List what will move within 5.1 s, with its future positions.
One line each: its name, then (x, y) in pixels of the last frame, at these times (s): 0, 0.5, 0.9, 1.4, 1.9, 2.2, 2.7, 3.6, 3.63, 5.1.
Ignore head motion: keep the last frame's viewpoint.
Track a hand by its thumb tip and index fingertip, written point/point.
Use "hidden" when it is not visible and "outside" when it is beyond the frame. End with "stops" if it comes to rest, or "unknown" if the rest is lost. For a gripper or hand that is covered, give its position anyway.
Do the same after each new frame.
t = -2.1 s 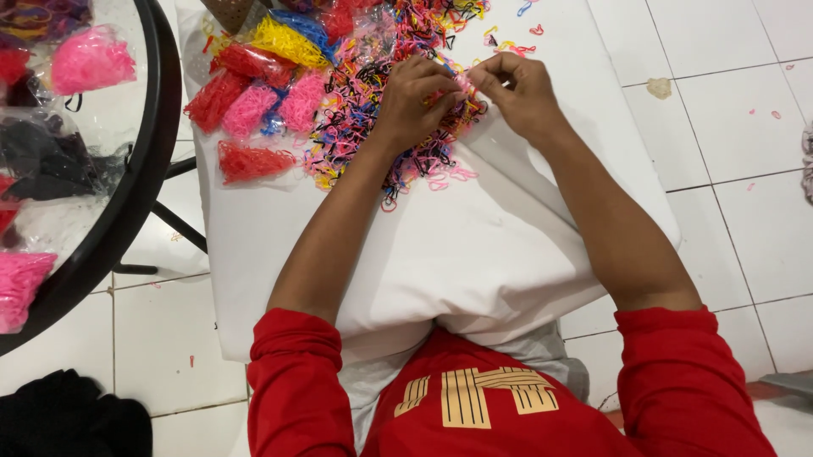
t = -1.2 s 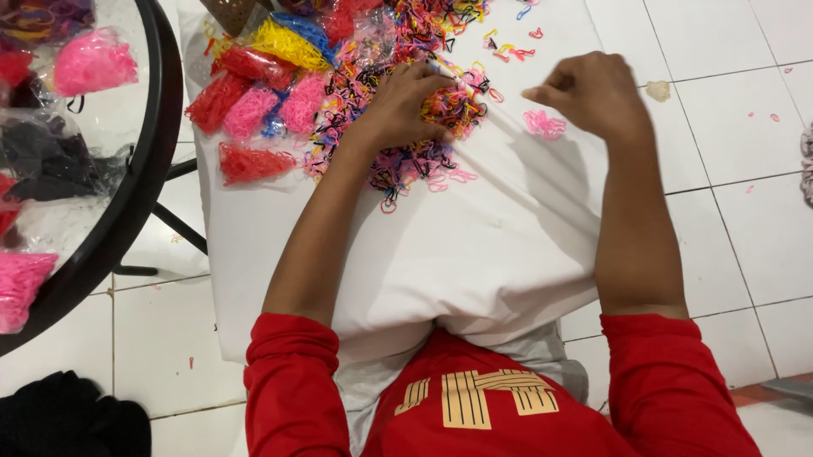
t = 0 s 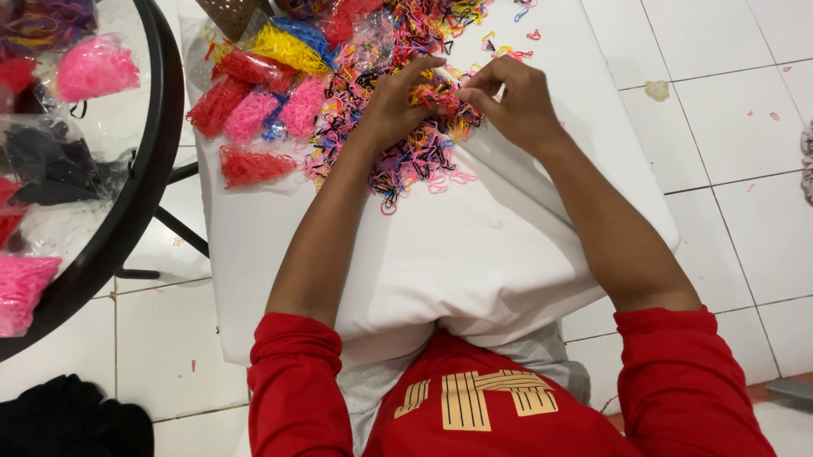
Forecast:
pink rubber band: hidden hidden (449, 88) (458, 87) (475, 83) (545, 105) hidden hidden hidden hidden
left hand: (448, 112)/(445, 61) (437, 111)/(452, 46) (455, 108)/(454, 62) (467, 118)/(456, 92) (465, 106)/(453, 99) (462, 127)/(459, 88) (442, 111)/(450, 95) (444, 103)/(447, 90) (444, 103)/(447, 89) (440, 119)/(451, 89)
right hand: (457, 93)/(472, 93) (437, 110)/(441, 102) (451, 91)/(457, 93) (461, 90)/(464, 90) (476, 86)/(481, 84) (546, 106)/(549, 109) (533, 95)/(537, 94) (467, 86)/(473, 90) (466, 88)/(470, 89) (563, 102)/(562, 118)

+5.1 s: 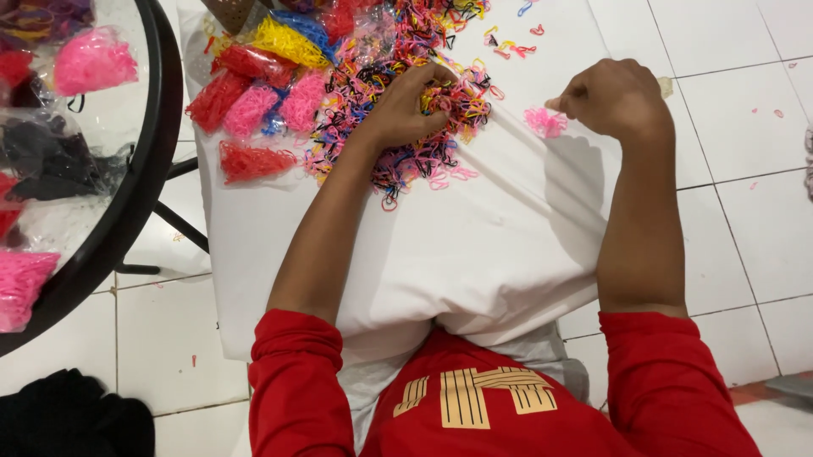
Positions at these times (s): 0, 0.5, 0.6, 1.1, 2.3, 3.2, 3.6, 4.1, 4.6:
pink rubber band: hidden hidden hidden hidden hidden (464, 81) (559, 105) hidden hidden
left hand: (441, 115)/(453, 85) (437, 106)/(454, 85) (437, 107)/(453, 85) (447, 100)/(451, 83) (449, 107)/(454, 34) (461, 106)/(451, 36) (457, 99)/(456, 56) (445, 97)/(456, 56) (454, 116)/(465, 99)
right hand: (566, 98)/(565, 114) (482, 113)/(481, 101) (481, 113)/(480, 105) (462, 104)/(478, 101) (447, 97)/(443, 88) (467, 82)/(466, 86) (562, 97)/(565, 104) (566, 90)/(571, 97) (492, 108)/(499, 100)

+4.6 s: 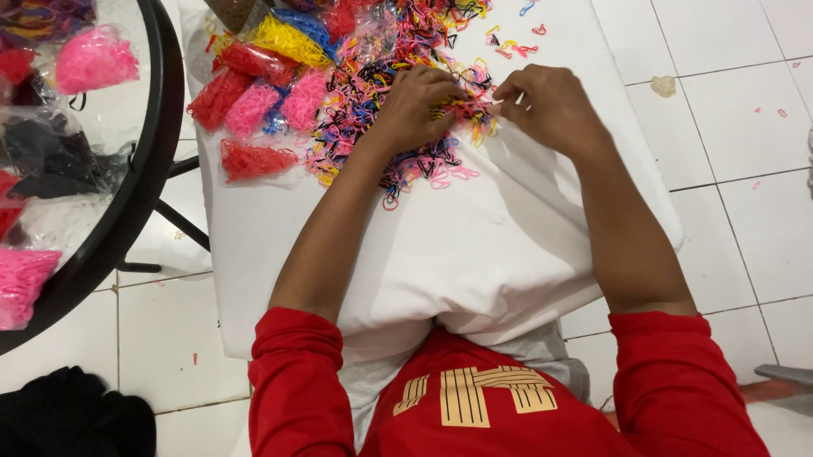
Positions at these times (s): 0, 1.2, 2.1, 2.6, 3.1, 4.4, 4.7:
bunch of multicolored rubber bands: (410, 117) (402, 117) (396, 115) stops
left hand: (455, 115)/(465, 97) (440, 66)/(427, 78) (454, 93)/(460, 89) (429, 88)/(452, 77) (456, 97)/(460, 91) (428, 77)/(444, 72) (428, 78)/(445, 72)
right hand: (493, 107)/(500, 99) (478, 79)/(483, 78) (485, 71)/(493, 83) (483, 74)/(492, 85) (489, 69)/(492, 82) (456, 89)/(459, 89) (502, 76)/(502, 81)

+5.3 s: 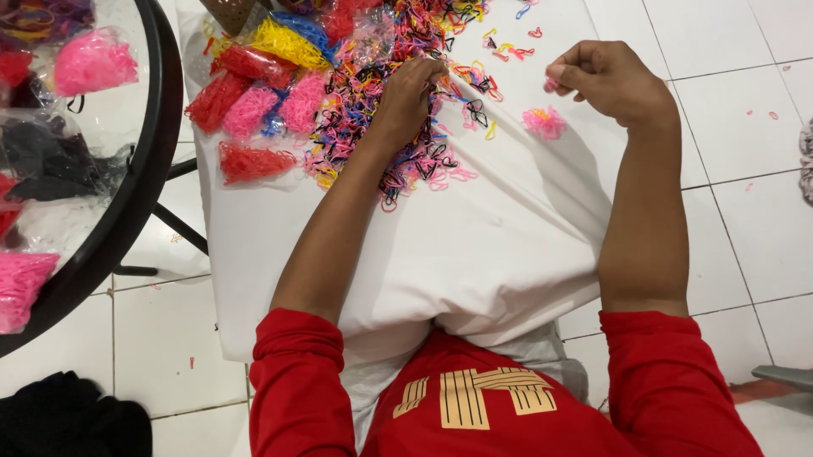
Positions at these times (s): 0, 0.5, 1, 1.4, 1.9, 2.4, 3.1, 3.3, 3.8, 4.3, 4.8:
right hand: (551, 70)/(554, 79) (556, 106)/(557, 102) (543, 107)/(548, 112) (557, 109)/(556, 105) (544, 98)/(552, 103) (537, 109)/(545, 108) (536, 88)/(538, 87) (519, 88)/(518, 86) (545, 95)/(555, 97) (458, 125)/(468, 113) (469, 87)/(478, 101)

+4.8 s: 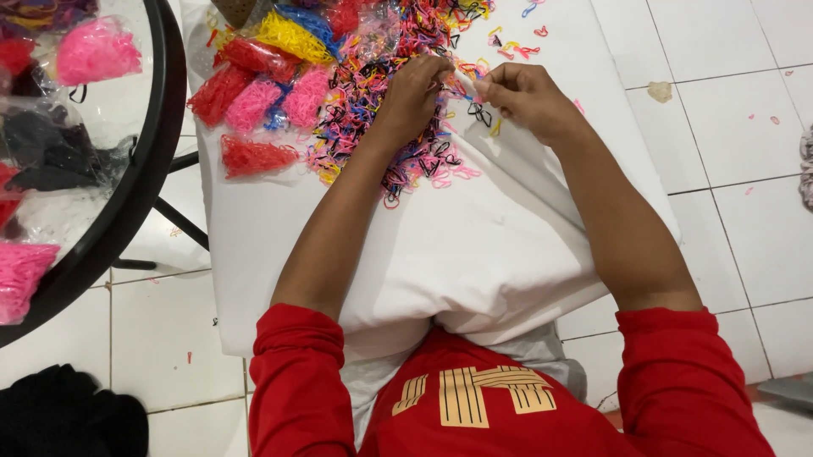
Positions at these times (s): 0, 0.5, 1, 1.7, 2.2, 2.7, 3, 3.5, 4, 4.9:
pinch of pink rubber bands: hidden hidden hidden hidden (469, 90) (463, 85) (466, 81) (464, 84) (462, 90) (570, 89)
left hand: (431, 85)/(451, 70) (438, 78)/(448, 74) (440, 77)/(449, 74) (448, 70)/(453, 64) (470, 92)/(465, 83) (466, 96)/(459, 82) (462, 85)/(457, 88) (457, 92)/(458, 91) (471, 99)/(462, 89) (466, 91)/(459, 92)
right hand: (475, 85)/(484, 99) (527, 81)/(536, 86) (568, 82)/(582, 87) (436, 157)/(433, 153) (464, 92)/(467, 90) (468, 83)/(468, 83) (473, 79)/(472, 77) (459, 87)/(467, 93) (468, 80)/(470, 81) (565, 85)/(576, 83)

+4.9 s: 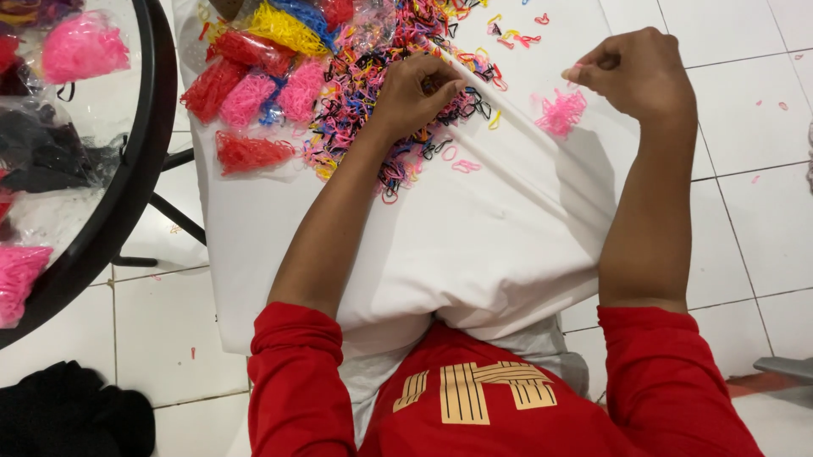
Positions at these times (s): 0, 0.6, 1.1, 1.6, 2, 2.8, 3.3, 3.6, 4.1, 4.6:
left hand: (465, 82)/(458, 83) (456, 92)/(446, 83) (427, 99)/(438, 83) (449, 96)/(441, 100) (418, 83)/(447, 82) (450, 77)/(451, 78) (453, 82)/(459, 82) (454, 76)/(454, 80) (451, 77)/(451, 78) (456, 83)/(458, 80)
right hand: (568, 75)/(579, 73) (563, 69)/(566, 69) (484, 87)/(484, 81) (452, 93)/(454, 80) (469, 70)/(469, 71) (464, 77)/(467, 71) (464, 73)/(467, 73) (475, 63)/(476, 69) (563, 73)/(579, 89) (458, 92)/(459, 75)

